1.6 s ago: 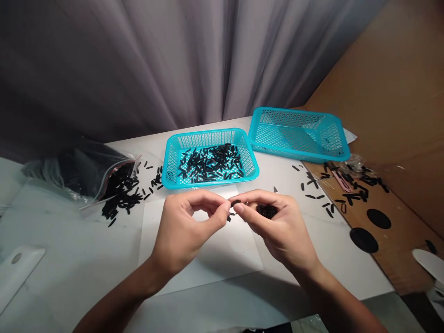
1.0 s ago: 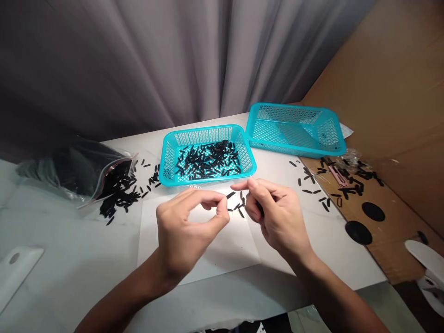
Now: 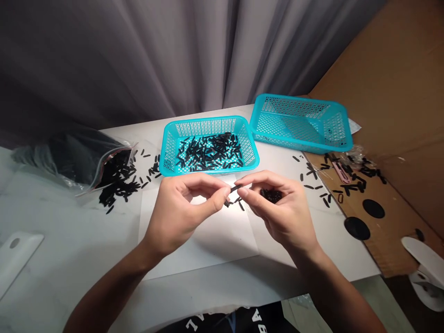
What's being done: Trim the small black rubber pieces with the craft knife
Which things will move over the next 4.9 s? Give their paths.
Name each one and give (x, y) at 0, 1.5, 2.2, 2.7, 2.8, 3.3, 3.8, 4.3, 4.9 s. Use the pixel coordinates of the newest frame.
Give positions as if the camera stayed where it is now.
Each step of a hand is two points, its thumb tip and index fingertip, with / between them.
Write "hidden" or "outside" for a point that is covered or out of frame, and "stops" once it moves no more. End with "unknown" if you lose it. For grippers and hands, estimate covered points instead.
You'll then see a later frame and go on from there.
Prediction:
handful of black rubber pieces: (271, 195) (269, 199) (282, 200) (281, 200) (282, 200) (279, 201) (277, 200) (248, 198) (269, 191)
left hand: (231, 190)/(232, 193) (236, 183)/(233, 183) (235, 190)/(236, 189) (236, 194)/(234, 192) (235, 194)/(234, 193) (228, 188)/(226, 198) (227, 191)/(225, 207) (232, 189)/(236, 183) (235, 187)/(227, 189)
right hand: (236, 188)/(236, 186) (235, 186)/(233, 185) (242, 191)/(242, 188) (242, 192)/(241, 191) (242, 191)/(242, 193) (241, 191)/(241, 197) (242, 191)/(241, 201) (245, 173)/(223, 177) (236, 187)/(236, 182)

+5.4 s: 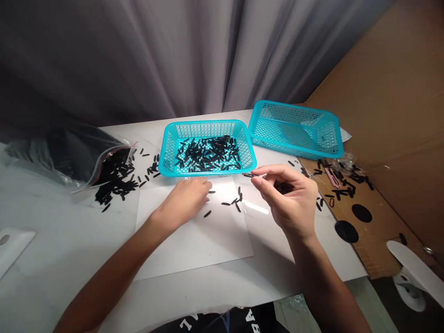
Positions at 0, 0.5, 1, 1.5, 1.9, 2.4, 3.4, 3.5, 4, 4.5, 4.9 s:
handful of black rubber pieces: (284, 188) (286, 187) (279, 199) (280, 201) (286, 200) (288, 198) (283, 201) (283, 202) (282, 204) stops
small black rubber piece: (249, 175) (252, 174) (242, 188) (245, 191) (248, 191) (250, 189) (246, 193) (245, 195) (246, 196) (244, 200) (243, 203)
small black rubber piece: (212, 192) (228, 181) (234, 183) (235, 189) (235, 185) (232, 183) hidden hidden hidden hidden hidden
left hand: (206, 193)/(209, 193) (222, 181)/(226, 184) (229, 182)/(233, 184) (234, 195)/(240, 187) (233, 190)/(236, 181) (227, 189)/(229, 186) (238, 195)/(240, 193) (239, 195)/(241, 196) (238, 197)/(242, 198) (244, 202)/(243, 202) (247, 206)/(243, 204)
right hand: (250, 177)/(251, 174) (254, 176)/(255, 174) (243, 190)/(245, 187) (243, 192)/(245, 190) (247, 192)/(250, 189) (249, 191)/(253, 187) (243, 194)/(246, 191) (243, 195)/(245, 192) (241, 198)/(245, 193) (243, 199)/(245, 197) (243, 202)/(246, 201)

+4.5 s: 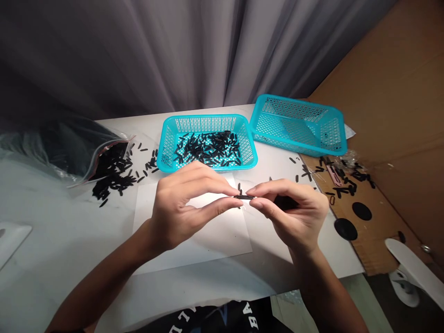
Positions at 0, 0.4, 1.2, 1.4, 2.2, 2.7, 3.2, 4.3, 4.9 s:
handful of black rubber pieces: (286, 203) (287, 204) (280, 201) (271, 198) (252, 193) (248, 195) (263, 197) (279, 202) (281, 204)
small black rubber piece: hidden hidden hidden hidden hidden (219, 198) (233, 191) (239, 195) (242, 197)
left hand: (245, 200)/(244, 200) (248, 204)/(244, 202) (241, 198)/(241, 197) (209, 162)/(211, 152) (206, 199)/(211, 203) (211, 197)/(214, 202) (222, 189)/(223, 194) (234, 195)/(235, 194) (239, 202)/(234, 197)
right hand: (243, 197)/(245, 194) (243, 199)/(246, 198) (243, 192)/(243, 195) (245, 179)/(229, 184) (222, 192)/(225, 191) (222, 198)/(223, 195) (230, 193)/(230, 191) (235, 198)/(242, 194) (235, 202)/(244, 198)

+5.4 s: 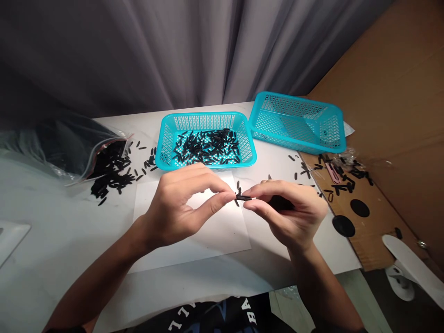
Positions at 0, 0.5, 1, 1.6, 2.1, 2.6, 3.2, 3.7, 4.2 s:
handful of black rubber pieces: (280, 203) (280, 204) (279, 206) (278, 212) hidden hidden (242, 199) (254, 195) (263, 197)
small black rubber piece: (243, 198) (244, 200) (245, 203) (247, 212) (248, 216) (250, 216) hidden hidden hidden
left hand: (233, 194)/(230, 202) (235, 195)/(227, 205) (237, 200)/(230, 211) (248, 220)/(243, 231) (256, 229)/(244, 233) (249, 226)/(246, 235) (239, 200)/(242, 198) (226, 179)/(227, 183) (227, 183)/(227, 180)
right hand: (235, 202)/(245, 201) (243, 204)/(243, 206) (242, 210)/(241, 207) (240, 211)/(235, 205) (244, 209)/(236, 200) (248, 210)/(240, 201) (226, 198)/(227, 164) (227, 189)/(226, 181) (233, 187)/(231, 184)

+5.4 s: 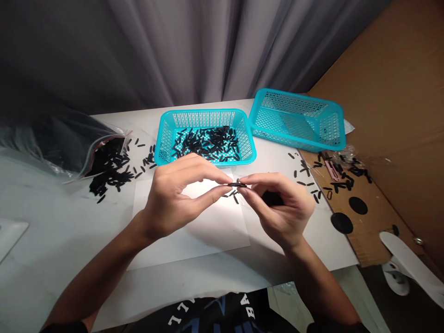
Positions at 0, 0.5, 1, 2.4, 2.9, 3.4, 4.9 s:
handful of black rubber pieces: (273, 198) (274, 198) (274, 199) (239, 208) (255, 191) (266, 194) (271, 198)
small black rubber piece: hidden hidden hidden hidden (233, 177) (240, 176) (238, 185)
left hand: (231, 185)/(232, 188) (236, 187)/(234, 192) (234, 187)/(229, 197) (233, 193)/(234, 198) (231, 177)/(229, 177) (231, 172)/(229, 175) (232, 185)/(235, 187)
right hand: (238, 188)/(239, 182) (237, 188)/(237, 183) (239, 189)/(238, 190) (234, 178)/(218, 180) (230, 179)/(233, 180) (237, 180)/(237, 180) (235, 188)/(239, 184)

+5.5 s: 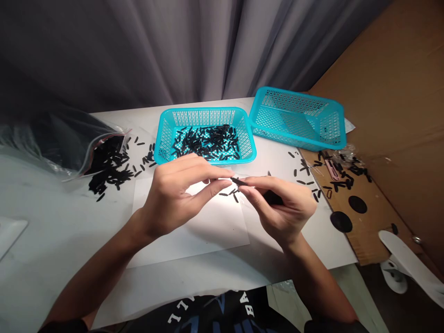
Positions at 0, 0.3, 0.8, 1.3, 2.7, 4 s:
left hand: (230, 181)/(238, 183) (230, 181)/(236, 179) (231, 185)/(233, 184) (197, 143)/(192, 135) (236, 180)/(234, 179) (233, 183)/(235, 186)
right hand: (238, 185)/(237, 187) (237, 185)/(237, 190) (239, 186)/(236, 193) (242, 177)/(236, 186) (244, 180)/(243, 176) (246, 185)/(246, 182)

